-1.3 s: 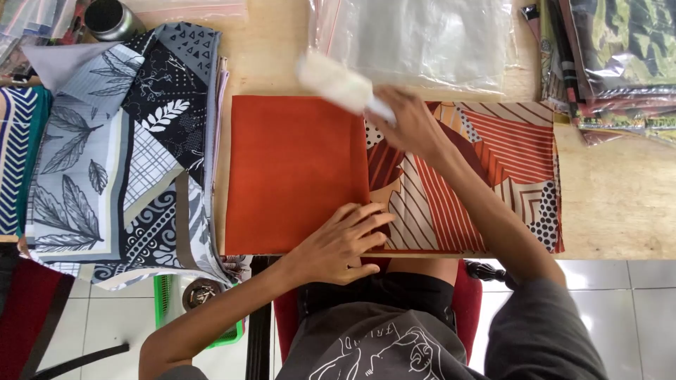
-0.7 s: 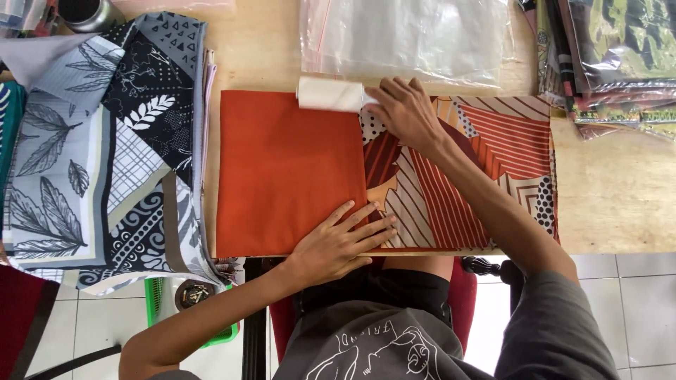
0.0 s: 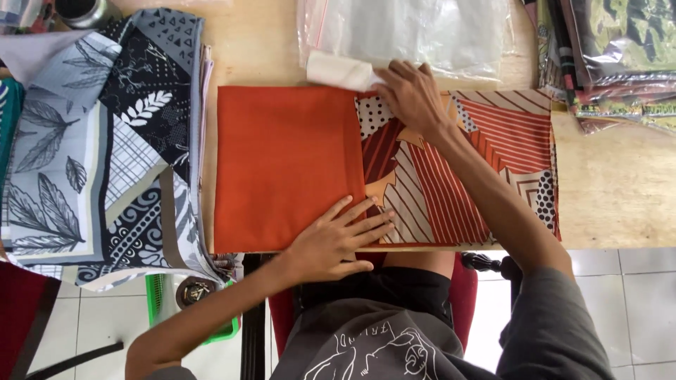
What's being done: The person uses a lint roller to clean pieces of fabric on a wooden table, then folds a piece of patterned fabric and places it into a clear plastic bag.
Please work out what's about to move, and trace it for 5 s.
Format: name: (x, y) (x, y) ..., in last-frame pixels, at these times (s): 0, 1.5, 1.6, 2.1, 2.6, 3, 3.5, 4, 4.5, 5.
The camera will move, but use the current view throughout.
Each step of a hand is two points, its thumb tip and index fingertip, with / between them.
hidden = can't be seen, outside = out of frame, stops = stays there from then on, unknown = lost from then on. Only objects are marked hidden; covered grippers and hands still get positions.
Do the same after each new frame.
white lint roller: (351, 74) (400, 224) (441, 230) (410, 230) (594, 247) (397, 128) (499, 110) (415, 122) (532, 122) (391, 154)
left hand: (374, 268)/(395, 226) (360, 201)/(364, 165) (360, 203)/(364, 165) (371, 208)/(366, 162) (365, 215)/(363, 167) (354, 122)/(350, 84) stops
right hand: (376, 85)/(378, 74) (398, 265)/(385, 266) (429, 270)/(418, 278) (417, 271)/(400, 272) (584, 282)/(552, 276) (393, 174)/(403, 163) (490, 155)/(476, 145) (416, 176)/(407, 170) (515, 161)/(507, 157) (395, 205)/(386, 191)

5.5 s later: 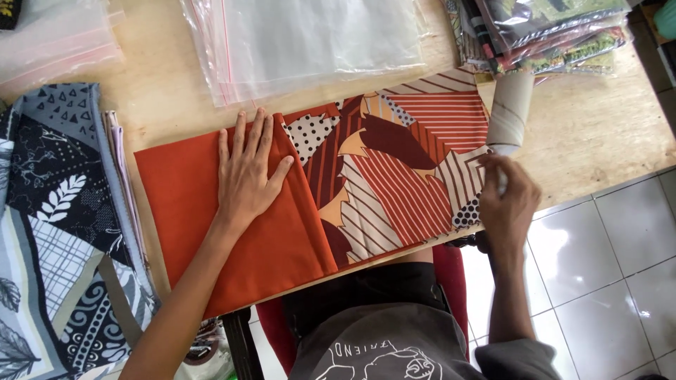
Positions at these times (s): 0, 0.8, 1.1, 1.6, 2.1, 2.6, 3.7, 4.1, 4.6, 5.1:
white lint roller: (508, 122) (495, 145) (336, 240) (517, 189) (378, 242) (520, 190) (399, 134) (450, 99) (380, 168) (487, 167)
right hand: (488, 166)/(477, 163) (488, 185)/(473, 181) (356, 284)/(345, 281) (500, 232)/(494, 221) (394, 289)/(380, 284) (501, 237)/(485, 223) (410, 181)/(402, 180) (455, 141)/(447, 137) (398, 212)/(387, 207) (466, 222)/(457, 216)

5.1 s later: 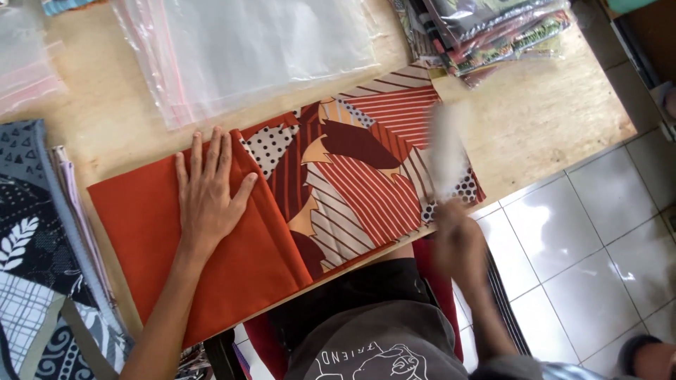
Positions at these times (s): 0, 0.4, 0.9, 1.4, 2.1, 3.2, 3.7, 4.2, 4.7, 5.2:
white lint roller: (448, 158) (409, 202) (394, 225) (500, 185) (459, 194) (272, 161) (426, 79) (344, 72) (48, 215) outside
orange patterned fabric: (289, 201) (289, 201) (289, 201) (289, 201) (289, 201) (289, 201) (289, 201) (289, 201) (310, 202) (299, 205)
left hand: (256, 175)/(230, 134) (257, 174)/(232, 134) (258, 174)/(232, 135) (259, 175)/(232, 135) (259, 174)/(233, 135) (259, 175)/(231, 133) (256, 176)/(230, 135) (232, 207)/(181, 165) (174, 313)/(140, 298) (142, 331)/(145, 320)
right hand: (435, 215)/(426, 210) (415, 248)/(407, 237) (403, 278)/(392, 275) (483, 237)/(475, 227) (450, 245)/(437, 241) (302, 204)/(288, 203) (430, 120)/(421, 119) (350, 134)/(370, 106) (132, 187)/(108, 193) (85, 182)/(57, 194)

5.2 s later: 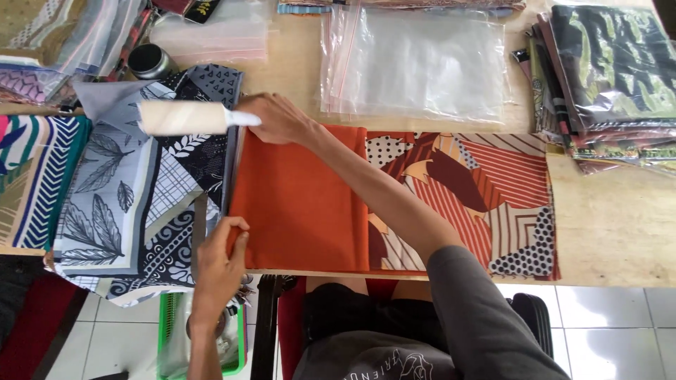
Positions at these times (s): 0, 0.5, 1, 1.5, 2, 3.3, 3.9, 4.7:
white lint roller: (192, 117) (269, 30) (481, 50) (462, 115) (392, 109) (434, 213) (480, 176) (439, 175)
orange patterned fabric: (393, 203) (391, 199) (444, 190) (447, 197) stops
left hand: (244, 237)/(249, 231) (287, 217)/(297, 214) (477, 235)/(515, 223) (503, 289)/(530, 259) (486, 297)/(512, 258) (431, 146)/(451, 136) (472, 268)/(497, 240) (483, 292)/(510, 262)
right hand: (254, 121)/(236, 120) (301, 47)/(291, 25) (489, 94)/(488, 97) (475, 151)/(482, 139) (419, 125)/(418, 114) (469, 227)/(463, 218) (513, 191)/(511, 178) (473, 180)/(467, 168)

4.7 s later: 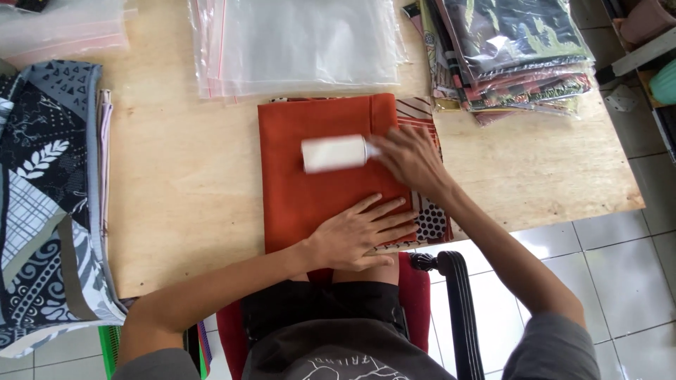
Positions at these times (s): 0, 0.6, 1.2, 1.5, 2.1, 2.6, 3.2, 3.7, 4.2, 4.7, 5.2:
white lint roller: (342, 152) (357, 131) (409, 114) (397, 207) (332, 168) (325, 207) (356, 218) (326, 132) (291, 155) (313, 76) (350, 236)
left hand: (395, 265)/(418, 229) (399, 229)/(416, 230) (388, 164)/(402, 149) (372, 149)/(389, 133) (363, 133)/(382, 118) (364, 131)/(381, 114) (349, 135)/(373, 119) (378, 274)/(400, 240) (347, 270)/(364, 234) (326, 208)/(340, 188) (319, 138)/(332, 117)
right hand: (375, 152)/(370, 140) (388, 138)/(383, 126) (437, 135)/(432, 122) (435, 219)/(424, 204) (370, 173)/(365, 158) (365, 208)/(353, 193) (401, 227)/(393, 213) (361, 143)/(356, 129) (326, 156)/(320, 145) (348, 94)/(343, 78) (390, 241)/(381, 229)

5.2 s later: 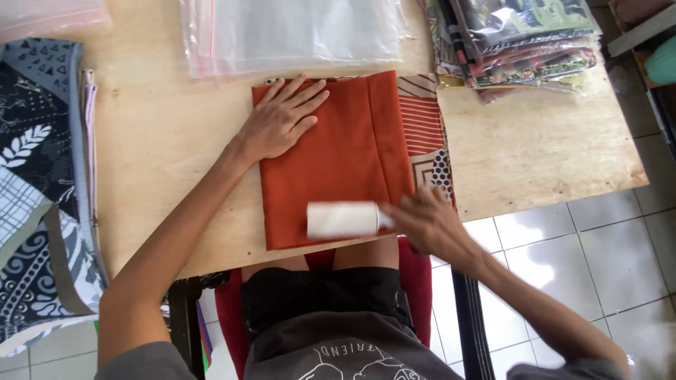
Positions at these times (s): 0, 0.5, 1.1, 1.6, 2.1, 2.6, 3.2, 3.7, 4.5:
white lint roller: (352, 220) (482, 97) (433, 78) (449, 111) (461, 248) (453, 218) (433, 167) (384, 220) (384, 87)
orange patterned fabric: (353, 160) (353, 160) (353, 160) (353, 160) (353, 160) (350, 165) (344, 166) (332, 164) (333, 162)
left hand: (316, 119)/(330, 97) (435, 193)/(445, 190) (432, 245)/(465, 215) (412, 113)/(430, 103) (413, 114)/(433, 98) (416, 117)/(450, 113) (394, 92)/(394, 101) (375, 113)/(374, 117) (418, 244)/(436, 211)
right hand: (393, 224)/(384, 212) (474, 139)/(482, 139) (455, 91)/(460, 79) (481, 127)/(475, 115) (500, 244)/(485, 227) (485, 226)/(476, 204) (432, 190)/(441, 167) (404, 210)/(396, 195) (413, 95)/(411, 85)

